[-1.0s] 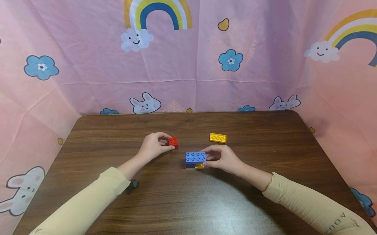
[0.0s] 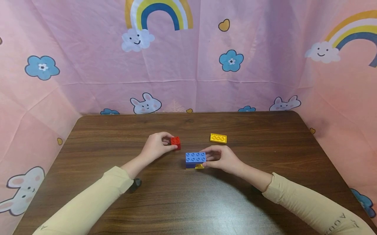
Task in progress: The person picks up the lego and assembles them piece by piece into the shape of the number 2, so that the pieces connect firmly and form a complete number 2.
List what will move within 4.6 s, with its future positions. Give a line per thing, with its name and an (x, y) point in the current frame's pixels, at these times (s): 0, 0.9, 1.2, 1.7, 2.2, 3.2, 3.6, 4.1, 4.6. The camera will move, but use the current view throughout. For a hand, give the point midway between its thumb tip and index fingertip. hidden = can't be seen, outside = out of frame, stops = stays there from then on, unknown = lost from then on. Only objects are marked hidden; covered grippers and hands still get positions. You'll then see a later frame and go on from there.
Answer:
small red square brick: (176, 142) (178, 139) (180, 138) (187, 141) (194, 145) (201, 150) stops
left hand: (169, 143) (171, 140) (173, 138) (181, 142) (188, 145) (195, 151) stops

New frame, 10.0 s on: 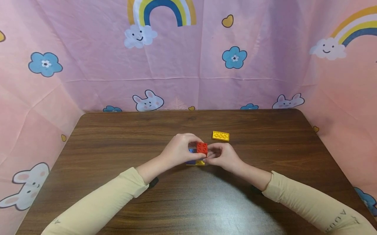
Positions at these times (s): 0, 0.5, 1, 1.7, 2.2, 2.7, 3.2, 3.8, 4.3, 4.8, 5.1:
right hand: (198, 155) (198, 155) (198, 155) (198, 155) (202, 151) (205, 140) (211, 132) (217, 128) (216, 130) (215, 133) (215, 135)

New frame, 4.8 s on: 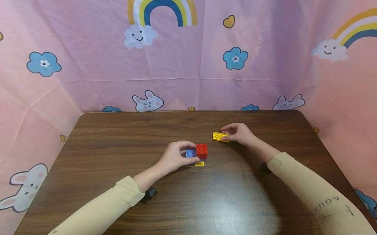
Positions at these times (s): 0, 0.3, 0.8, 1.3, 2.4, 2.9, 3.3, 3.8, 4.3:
flat yellow eight-stud brick: (221, 137) (221, 138) (222, 140) (219, 139) (216, 139) (214, 139) (214, 138) (212, 138) (210, 136)
right hand: (216, 134) (215, 136) (215, 139) (213, 138) (209, 136) (208, 138) (210, 136) (208, 136) (207, 134)

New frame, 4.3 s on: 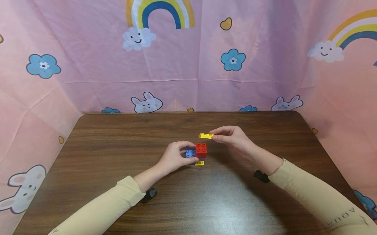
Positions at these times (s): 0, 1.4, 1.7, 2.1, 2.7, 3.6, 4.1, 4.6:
flat yellow eight-stud brick: (207, 136) (198, 145) stops
right hand: (206, 135) (193, 144) (192, 146) (191, 146) (193, 147) stops

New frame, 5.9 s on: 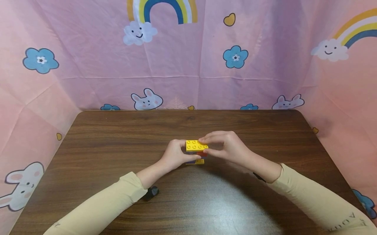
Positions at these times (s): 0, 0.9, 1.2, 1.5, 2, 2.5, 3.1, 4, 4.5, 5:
left hand: (193, 152) (193, 152) (193, 152) (193, 152) (193, 152) (193, 152) (193, 152) (187, 151) (182, 152) (181, 152)

